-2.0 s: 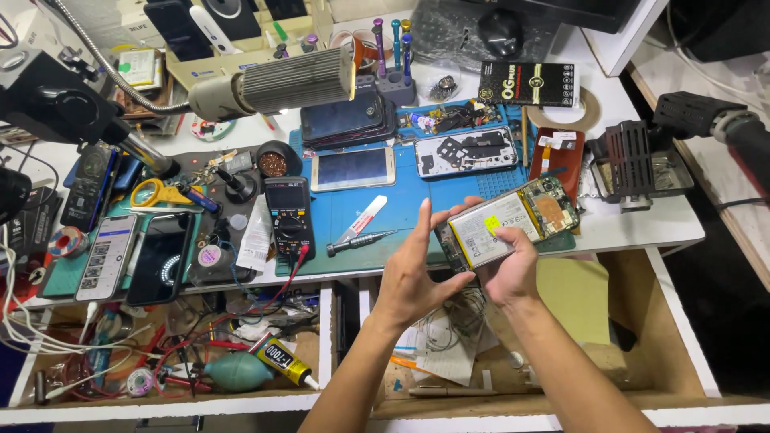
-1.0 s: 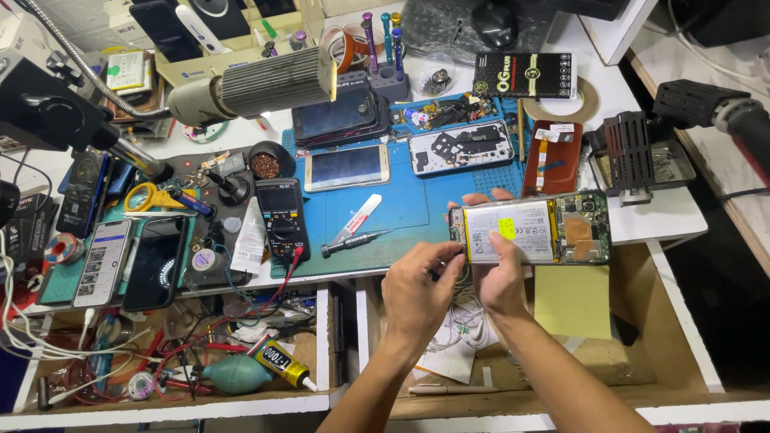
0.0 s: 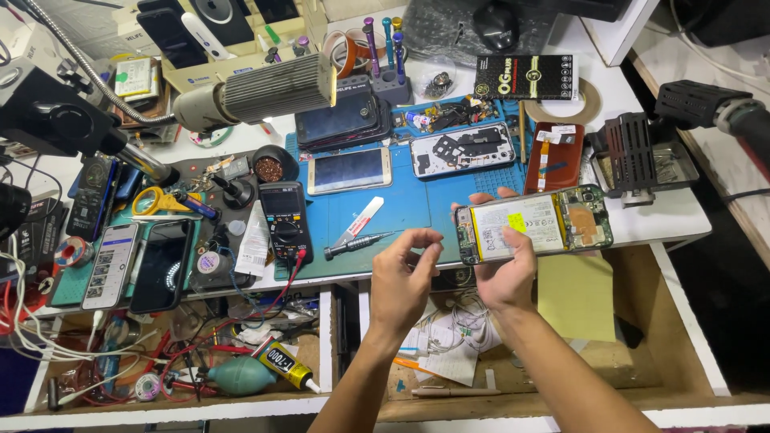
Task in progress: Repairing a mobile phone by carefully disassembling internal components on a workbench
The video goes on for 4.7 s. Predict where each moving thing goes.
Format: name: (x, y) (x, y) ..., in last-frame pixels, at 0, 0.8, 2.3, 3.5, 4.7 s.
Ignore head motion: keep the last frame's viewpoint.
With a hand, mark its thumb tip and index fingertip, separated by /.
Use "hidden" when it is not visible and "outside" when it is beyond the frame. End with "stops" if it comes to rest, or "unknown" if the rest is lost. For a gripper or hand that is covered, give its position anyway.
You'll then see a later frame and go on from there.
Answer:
opened smartphone with exposed battery: (533, 225) (537, 244) (493, 203) (478, 215) (481, 225)
left hand: (437, 249)/(442, 239) (462, 252)/(463, 246) (408, 227)/(409, 228) (396, 234)/(402, 223) (431, 244)/(430, 237)
right hand: (503, 232)/(503, 196) (491, 242)/(504, 206) (467, 207)/(474, 172) (448, 220)/(457, 184) (445, 226)/(458, 193)

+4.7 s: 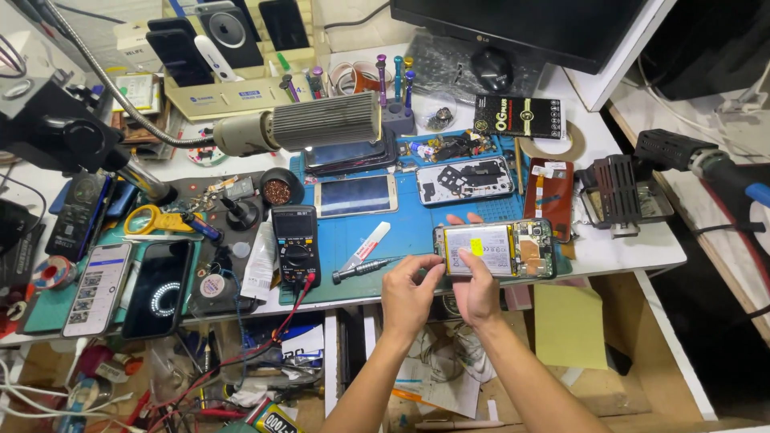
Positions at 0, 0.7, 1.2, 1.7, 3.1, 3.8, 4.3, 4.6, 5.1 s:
opened smartphone with exposed battery: (493, 250) (490, 251) (493, 246) (479, 247) (484, 244) (488, 244) (486, 254) (484, 255) (478, 268)
left hand: (443, 267)/(443, 260) (441, 267)/(441, 260) (458, 273)/(429, 239) (453, 285)/(418, 226) (427, 259)/(430, 250) stops
right hand: (459, 251)/(470, 220) (456, 250)/(467, 218) (467, 245)/(471, 217) (452, 251)/(451, 219) (455, 244)/(468, 211) (459, 243)/(473, 211) (452, 250)/(475, 216) (449, 252)/(473, 217) (447, 258)/(469, 221)

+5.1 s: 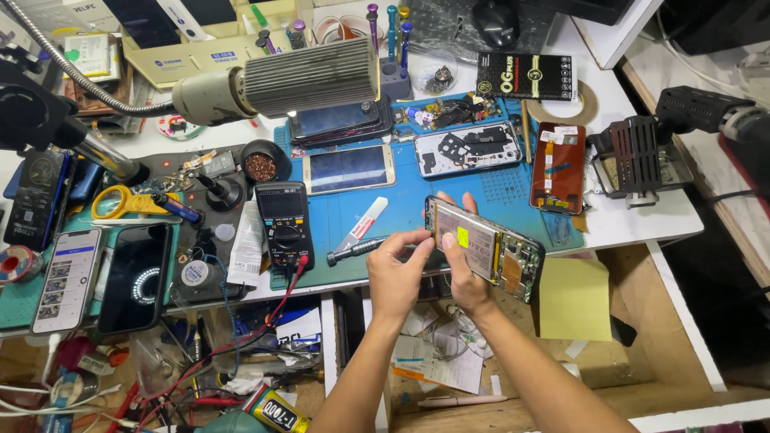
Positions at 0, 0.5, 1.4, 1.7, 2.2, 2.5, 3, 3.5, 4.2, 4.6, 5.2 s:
opened smartphone with exposed battery: (484, 245) (486, 244) (474, 249) (473, 249) (477, 248) (479, 249) (479, 251) (471, 253) (485, 237) (493, 223) (507, 245)
right hand: (451, 236)/(474, 195) (449, 235)/(473, 194) (440, 243)/(456, 200) (440, 243)/(456, 200) (444, 242)/(461, 199) (445, 242)/(463, 199) (445, 244)/(462, 200) (438, 246)/(452, 204) (447, 237)/(464, 193) (465, 228)/(472, 190) (465, 234)/(496, 192)

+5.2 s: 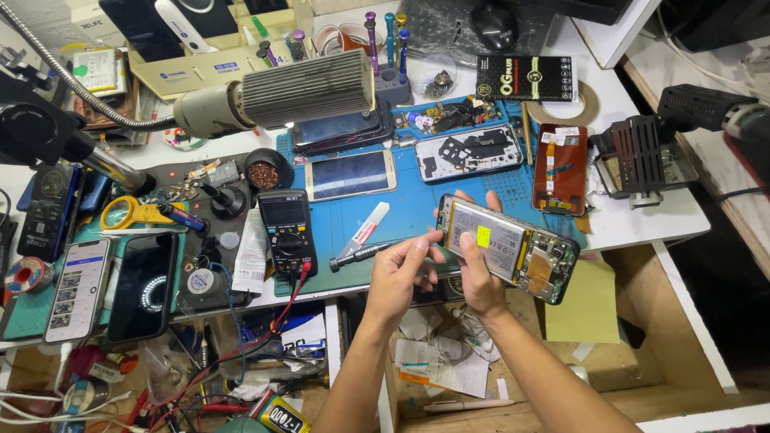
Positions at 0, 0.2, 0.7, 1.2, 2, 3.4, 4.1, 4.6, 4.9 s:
opened smartphone with exposed battery: (507, 247) (507, 247) (494, 258) (506, 244) (501, 250) (508, 233) (509, 251) (504, 255) (496, 253)
left hand: (425, 241)/(440, 235) (428, 242)/(442, 232) (429, 243)/(444, 233) (435, 249)/(445, 232) (428, 245)/(443, 231) (399, 256)/(406, 303) (439, 293)/(438, 328) (442, 295)/(440, 327) (452, 295)/(439, 323)
right hand: (464, 237)/(495, 194) (466, 237)/(497, 194) (460, 241)/(485, 202) (465, 233)/(497, 193) (460, 237)/(491, 195) (474, 232)/(486, 190) (470, 242)/(491, 196) (467, 245)/(483, 199) (461, 246)/(473, 200)

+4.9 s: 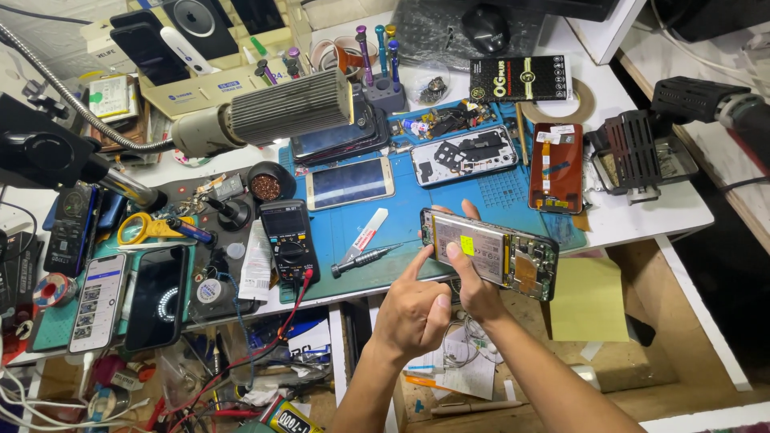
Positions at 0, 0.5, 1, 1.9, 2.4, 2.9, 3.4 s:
opened smartphone with exposed battery: (488, 253) (474, 251) (466, 251) (475, 241) (498, 223) (503, 226) (512, 229)
left hand: (442, 295)/(432, 323) (400, 266)/(406, 311) (388, 254)/(393, 296) (383, 254)/(398, 279) (441, 267)/(441, 238) (446, 268)/(442, 233) (459, 275)/(450, 228)
right hand: (452, 247)/(464, 201) (433, 254)/(444, 208) (429, 255)/(433, 211) (440, 246)/(450, 201) (474, 226)/(476, 190) (473, 227)/(485, 189) (481, 221)/(496, 187)

